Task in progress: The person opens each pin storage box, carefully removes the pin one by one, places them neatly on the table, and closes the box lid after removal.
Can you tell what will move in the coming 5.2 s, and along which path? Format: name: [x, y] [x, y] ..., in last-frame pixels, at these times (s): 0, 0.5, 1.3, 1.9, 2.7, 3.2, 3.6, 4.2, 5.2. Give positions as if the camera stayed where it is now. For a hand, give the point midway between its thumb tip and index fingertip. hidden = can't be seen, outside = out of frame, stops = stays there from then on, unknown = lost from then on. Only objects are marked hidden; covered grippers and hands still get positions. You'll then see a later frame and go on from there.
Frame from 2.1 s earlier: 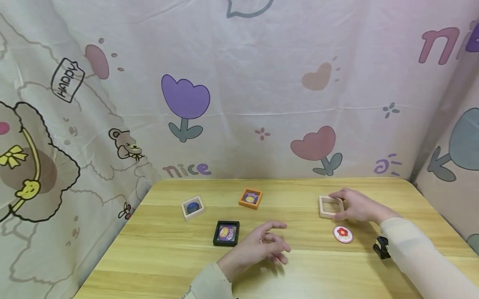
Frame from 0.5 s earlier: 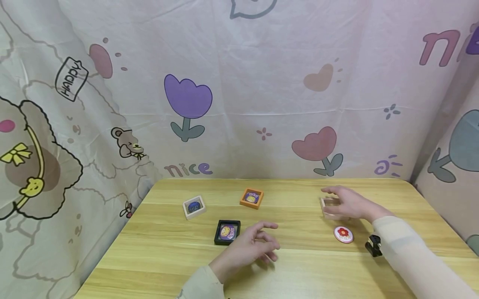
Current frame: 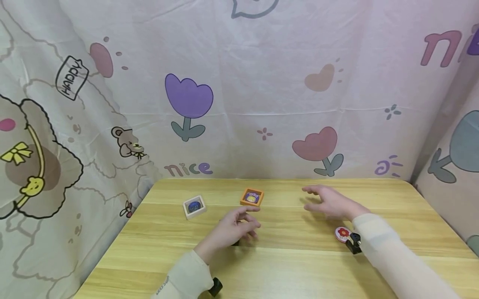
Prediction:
orange pin storage box: [251, 198] [251, 198] [251, 198] [251, 198] [251, 197] [252, 199] [257, 198] [255, 200] [277, 231]
round purple pin with yellow cartoon: [252, 198] [252, 198] [252, 198] [252, 198] [251, 197] [253, 198] [258, 198] [255, 200] [277, 233]
left hand: [255, 218] [242, 201] [235, 196] [235, 200] [235, 200] [235, 199] [241, 196] [246, 200] [270, 236]
right hand: [300, 198] [278, 201] [259, 200] [255, 200] [250, 199] [252, 201] [257, 199] [256, 203] [271, 237]

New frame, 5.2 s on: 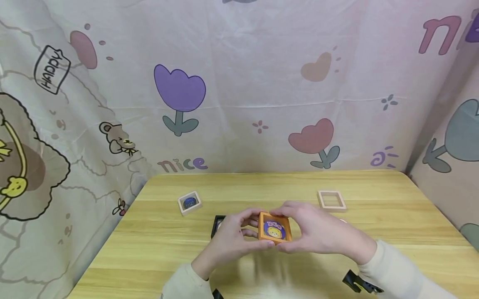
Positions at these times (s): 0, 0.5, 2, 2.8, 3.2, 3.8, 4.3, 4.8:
orange pin storage box: [275, 228] [278, 237] [281, 252] [281, 261] [277, 247] [266, 222] stops
round purple pin with yellow cartoon: [275, 230] [278, 239] [281, 253] [278, 263] [278, 246] [266, 222] stops
left hand: [267, 232] [271, 241] [272, 257] [272, 258] [267, 247] [255, 225] stops
right hand: [269, 234] [270, 243] [288, 264] [289, 263] [273, 255] [263, 223] [266, 220] [269, 217]

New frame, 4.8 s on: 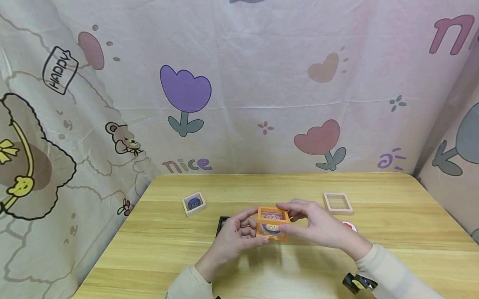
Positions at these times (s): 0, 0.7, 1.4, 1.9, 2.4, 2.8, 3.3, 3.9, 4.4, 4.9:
orange pin storage box: [272, 223] [274, 224] [276, 225] [276, 226] [277, 226] [275, 230] [272, 235] [270, 233] [267, 230] [266, 228]
round purple pin with yellow cartoon: [272, 225] [274, 227] [276, 229] [276, 230] [277, 232] [275, 236] [272, 241] [270, 239] [267, 236] [265, 234]
right hand: [275, 219] [279, 215] [279, 208] [280, 208] [280, 208] [277, 212] [274, 218] [273, 215] [277, 215] [266, 231]

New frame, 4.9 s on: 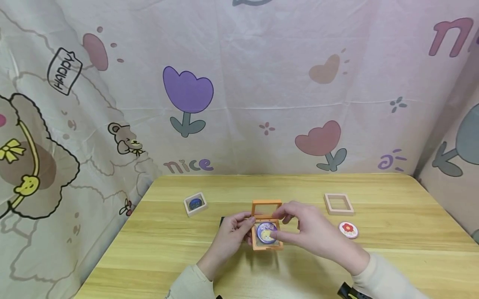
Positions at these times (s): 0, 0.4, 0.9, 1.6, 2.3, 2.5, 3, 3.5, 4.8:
orange pin storage box: [267, 228] [265, 226] [265, 226] [259, 224] [256, 219] [256, 219] [258, 221] [259, 222] [269, 232]
round purple pin with yellow cartoon: [266, 233] [267, 233] [267, 233] [275, 228] [297, 224] stops
left hand: [254, 219] [252, 218] [253, 218] [249, 216] [243, 211] [244, 212] [245, 213] [246, 214] [257, 222]
right hand: [268, 230] [260, 237] [257, 237] [266, 231] [289, 226] [290, 228] [289, 230] [288, 226] [273, 211]

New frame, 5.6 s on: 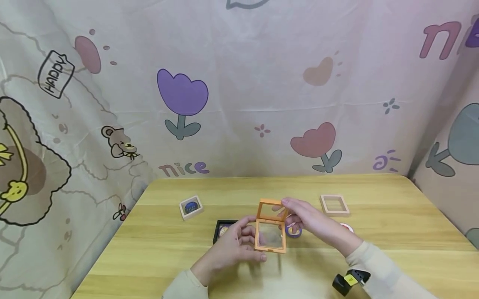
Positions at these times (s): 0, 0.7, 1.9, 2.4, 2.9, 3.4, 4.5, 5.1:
left hand: [261, 239] [259, 233] [259, 228] [258, 227] stops
right hand: [275, 206] [276, 207] [272, 227] stops

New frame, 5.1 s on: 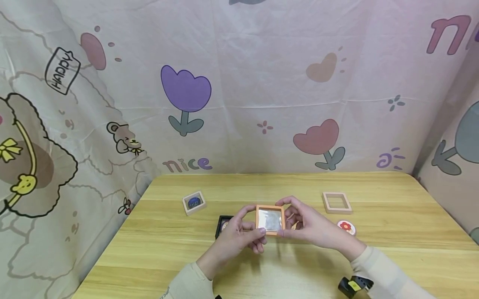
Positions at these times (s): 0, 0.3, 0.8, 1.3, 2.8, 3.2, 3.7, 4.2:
orange pin storage box: [270, 220] [272, 223] [280, 213] [284, 200] [294, 203] stops
left hand: [259, 220] [262, 223] [259, 223] [258, 232] [253, 237] [253, 234] [246, 226] [235, 217]
right hand: [273, 222] [270, 226] [278, 214] [284, 201] [292, 206] [291, 205] [288, 201] [279, 199]

